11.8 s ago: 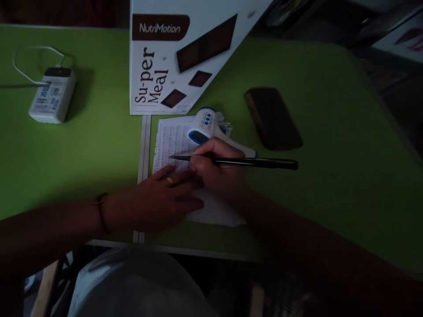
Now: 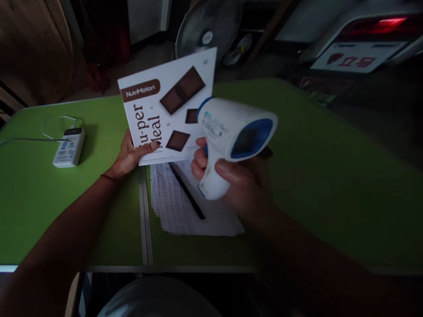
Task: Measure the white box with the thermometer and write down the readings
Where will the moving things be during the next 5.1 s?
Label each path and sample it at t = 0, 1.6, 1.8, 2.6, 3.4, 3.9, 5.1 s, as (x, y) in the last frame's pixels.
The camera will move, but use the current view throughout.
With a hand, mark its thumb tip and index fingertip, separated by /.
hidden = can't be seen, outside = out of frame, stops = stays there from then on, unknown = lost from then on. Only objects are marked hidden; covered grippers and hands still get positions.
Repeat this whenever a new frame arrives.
white NutriMotion Super Meal box: (169, 107) (180, 124) (181, 123) (181, 121) (163, 115) stops
white and blue infrared thermometer: (228, 141) (208, 149) (207, 149) (204, 149) (197, 158) (194, 155) (194, 155)
black pen: (187, 191) (187, 191) (187, 191) (187, 191) (187, 191) (172, 172) (193, 171)
left hand: (158, 145)/(151, 131) (163, 157)/(154, 136) (164, 157)/(154, 135) (162, 150)/(152, 132) (139, 141)/(129, 115) (209, 211)/(214, 216) (202, 274)/(221, 216)
right hand: (212, 158)/(200, 154) (187, 159)/(189, 164) (186, 159)/(189, 164) (183, 162)/(188, 163) (193, 170)/(199, 159) (176, 170)/(169, 166) (172, 165)/(173, 166)

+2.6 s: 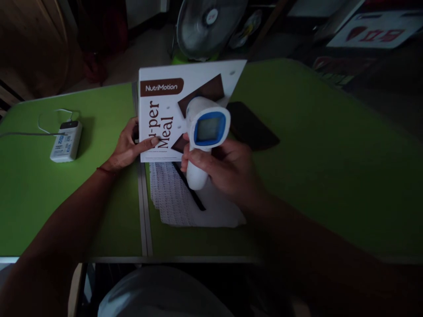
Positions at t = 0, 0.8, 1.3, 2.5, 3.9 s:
white NutriMotion Super Meal box: (181, 109) (162, 104) stops
white and blue infrared thermometer: (204, 137) (197, 149) (194, 145) stops
black pen: (189, 187) (189, 187) (178, 162) (201, 160) (199, 158)
left hand: (160, 141)/(151, 122) (137, 133)/(125, 106) (209, 203)/(215, 207) (202, 264)/(222, 207) (197, 263)/(223, 206)
right hand: (182, 152)/(188, 154) (194, 162)/(200, 150) (176, 162)/(168, 157) (172, 157)/(173, 158) (173, 157)/(173, 158)

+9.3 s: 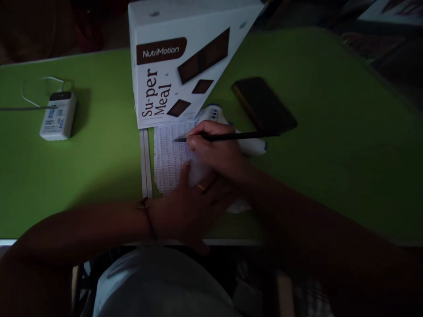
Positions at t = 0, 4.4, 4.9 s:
black pen: (227, 137) (202, 162) (202, 162)

